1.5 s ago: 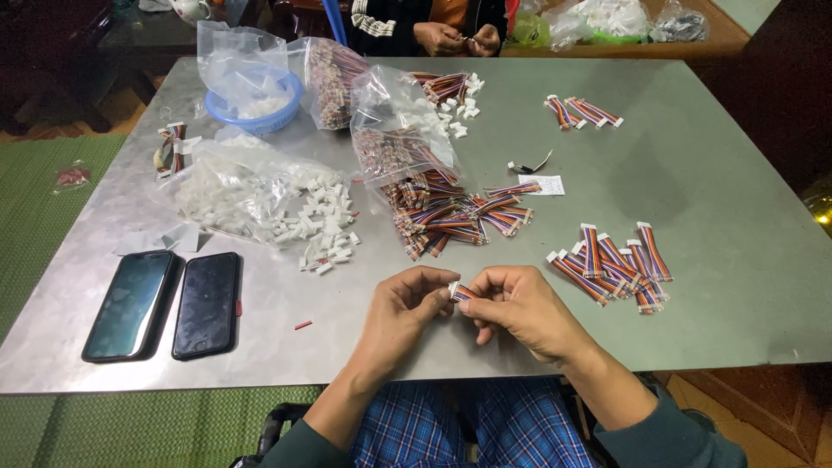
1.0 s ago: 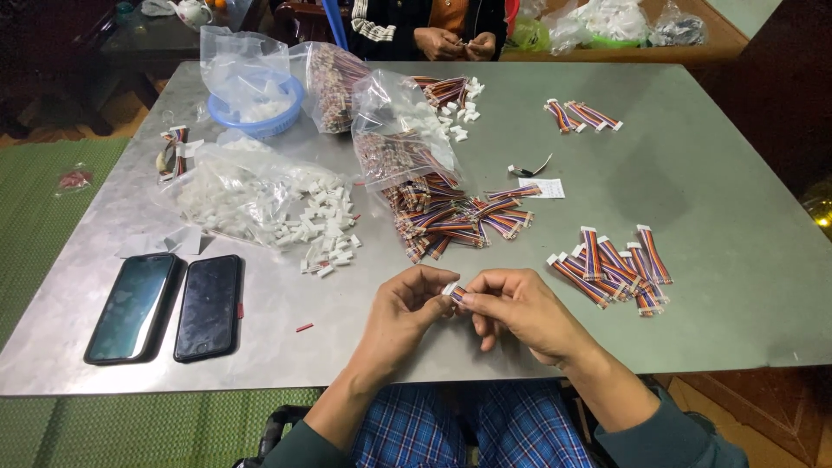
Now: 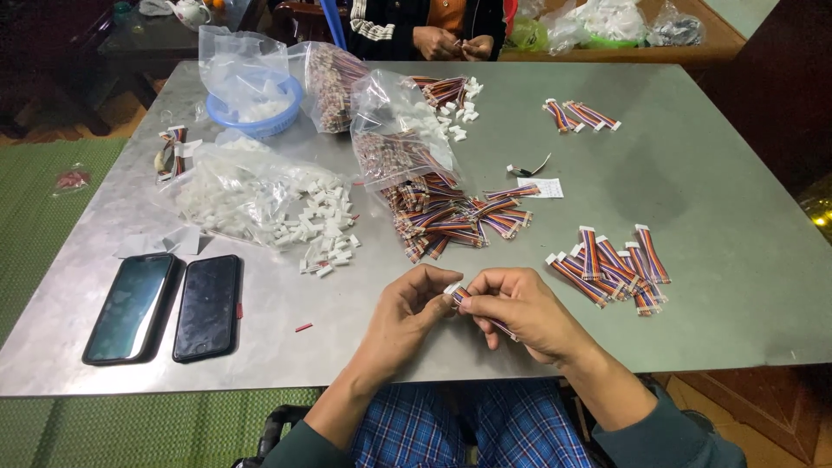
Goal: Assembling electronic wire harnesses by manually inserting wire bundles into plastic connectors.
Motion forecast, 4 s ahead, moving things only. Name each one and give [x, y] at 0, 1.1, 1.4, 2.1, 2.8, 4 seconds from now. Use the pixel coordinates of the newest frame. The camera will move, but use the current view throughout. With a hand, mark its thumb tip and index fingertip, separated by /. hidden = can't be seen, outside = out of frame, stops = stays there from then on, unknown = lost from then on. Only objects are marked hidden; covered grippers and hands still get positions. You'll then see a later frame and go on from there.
left hand: [454, 298]/[462, 278] [457, 300]/[465, 280] [459, 302]/[465, 284] [452, 303]/[459, 287] [463, 313]/[465, 290] [463, 312]/[470, 290]
right hand: [461, 304]/[467, 309] [462, 312]/[471, 312] [462, 316]/[478, 319] [463, 317]/[475, 317] [458, 319]/[476, 321] [461, 326]/[476, 323]

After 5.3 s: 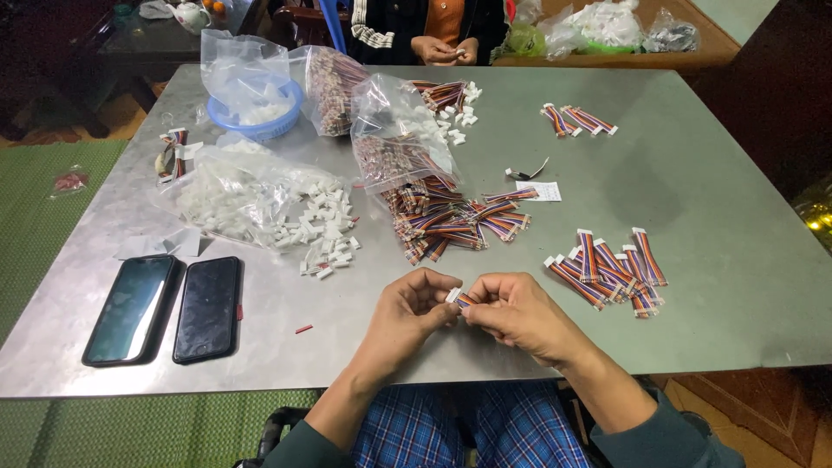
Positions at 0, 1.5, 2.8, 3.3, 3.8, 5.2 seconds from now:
left hand: [459, 310]/[460, 286] [453, 305]/[458, 292] [453, 290]/[460, 297] [449, 286]/[455, 303] [448, 284]/[453, 300] [445, 279]/[451, 296]
right hand: [457, 311]/[472, 319] [462, 313]/[468, 316] [467, 297]/[460, 304] [466, 303]/[459, 307] [461, 297]/[454, 301] [456, 303]/[465, 307]

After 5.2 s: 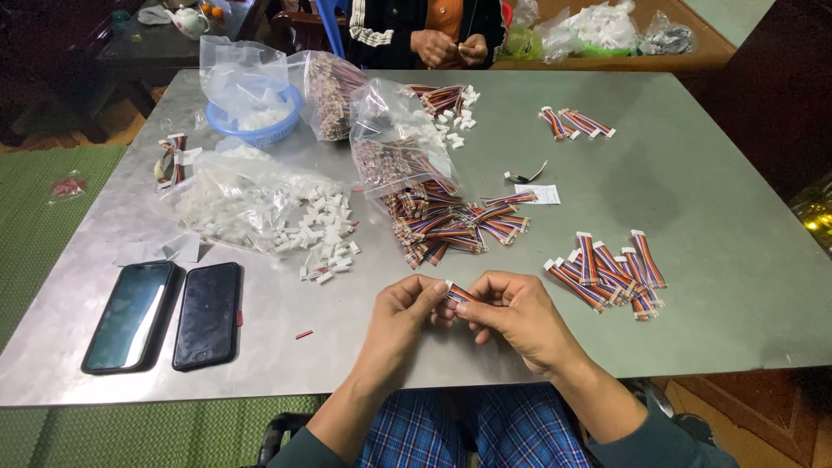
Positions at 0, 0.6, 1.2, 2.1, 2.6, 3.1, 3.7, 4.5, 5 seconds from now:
multicolored ribbon wire harness with white connector: [464, 298] [467, 279] [484, 281] [483, 278] [484, 280] [482, 279] [481, 276] [480, 276] [468, 310]
left hand: [445, 284]/[451, 301] [427, 274]/[434, 282] [444, 286]/[445, 281] [444, 286]/[445, 271] [446, 292]/[447, 280] [442, 291]/[443, 277] [443, 291]/[444, 276] [445, 288]/[449, 279] [431, 283]/[446, 272]
right hand: [456, 308]/[465, 312] [448, 307]/[442, 289] [460, 294]/[459, 289] [453, 295]/[462, 295] [452, 293]/[462, 295] [451, 298]/[460, 295] [455, 288]/[458, 304] [463, 293]/[459, 289] [466, 288]/[458, 275]

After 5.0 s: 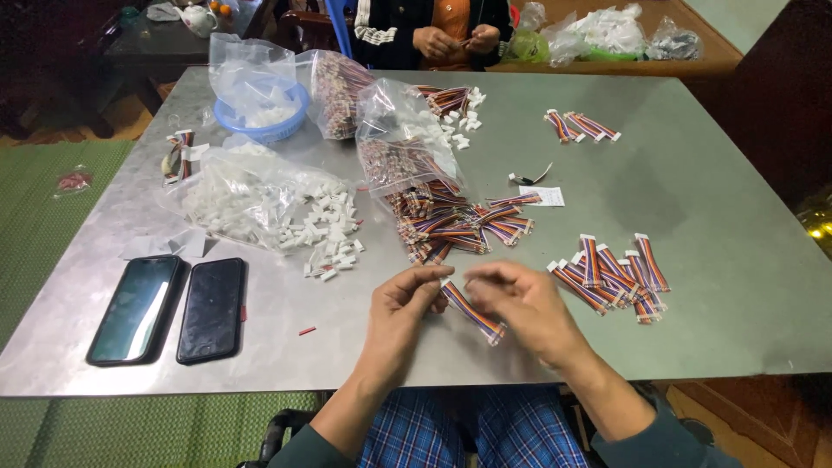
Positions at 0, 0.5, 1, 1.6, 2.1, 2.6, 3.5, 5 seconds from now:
left hand: [436, 283]/[451, 273] [461, 296]/[458, 291] [451, 286]/[452, 267] [447, 291]/[456, 281] stops
right hand: [470, 288]/[462, 275] [462, 304]/[461, 303] [459, 310]/[458, 311] [457, 314]/[459, 312] [462, 310]/[467, 315] [466, 310]/[470, 311] [471, 313]/[474, 316] [462, 311]/[465, 306]

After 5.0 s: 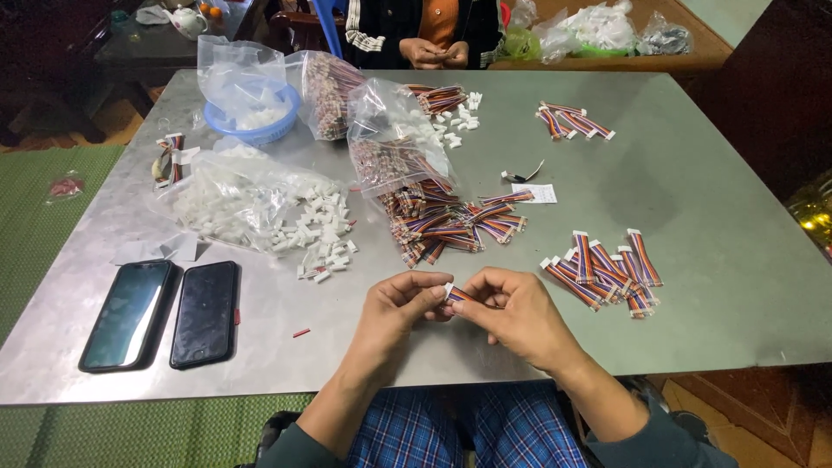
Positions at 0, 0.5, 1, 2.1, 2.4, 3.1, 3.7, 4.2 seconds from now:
left hand: [445, 291]/[449, 279] [446, 290]/[450, 280] [449, 294]/[452, 283] [447, 294]/[451, 284] [435, 287]/[438, 277] [427, 282]/[429, 268] [435, 283]/[438, 274] [440, 285]/[441, 277]
right hand: [455, 310]/[458, 304] [451, 315]/[458, 312] [449, 311]/[462, 311] [452, 304]/[454, 306] [455, 298]/[457, 277] [445, 304]/[434, 295] [457, 303]/[464, 310] [460, 302]/[465, 308]

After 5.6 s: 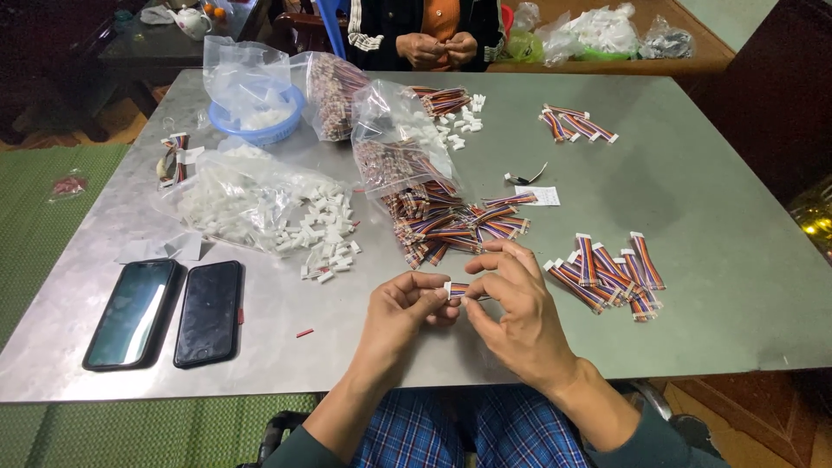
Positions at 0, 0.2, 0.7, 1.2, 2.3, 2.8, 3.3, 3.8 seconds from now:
multicolored ribbon wire harness with white connector: [465, 291] [464, 292] [462, 294] [470, 299] [473, 323] [484, 340] [467, 322] [468, 320]
left hand: [445, 292]/[448, 282] [444, 292]/[448, 284] [447, 294]/[450, 284] [441, 292]/[444, 281] [478, 344]/[478, 349] [454, 320]/[457, 306] [445, 308]/[448, 316] [449, 307]/[449, 328]
right hand: [468, 295]/[470, 302] [463, 298]/[468, 303] [457, 300]/[459, 306] [462, 302]/[463, 303] [464, 306]/[477, 324] [465, 321]/[482, 336] [455, 324]/[454, 336] [455, 325]/[455, 335]

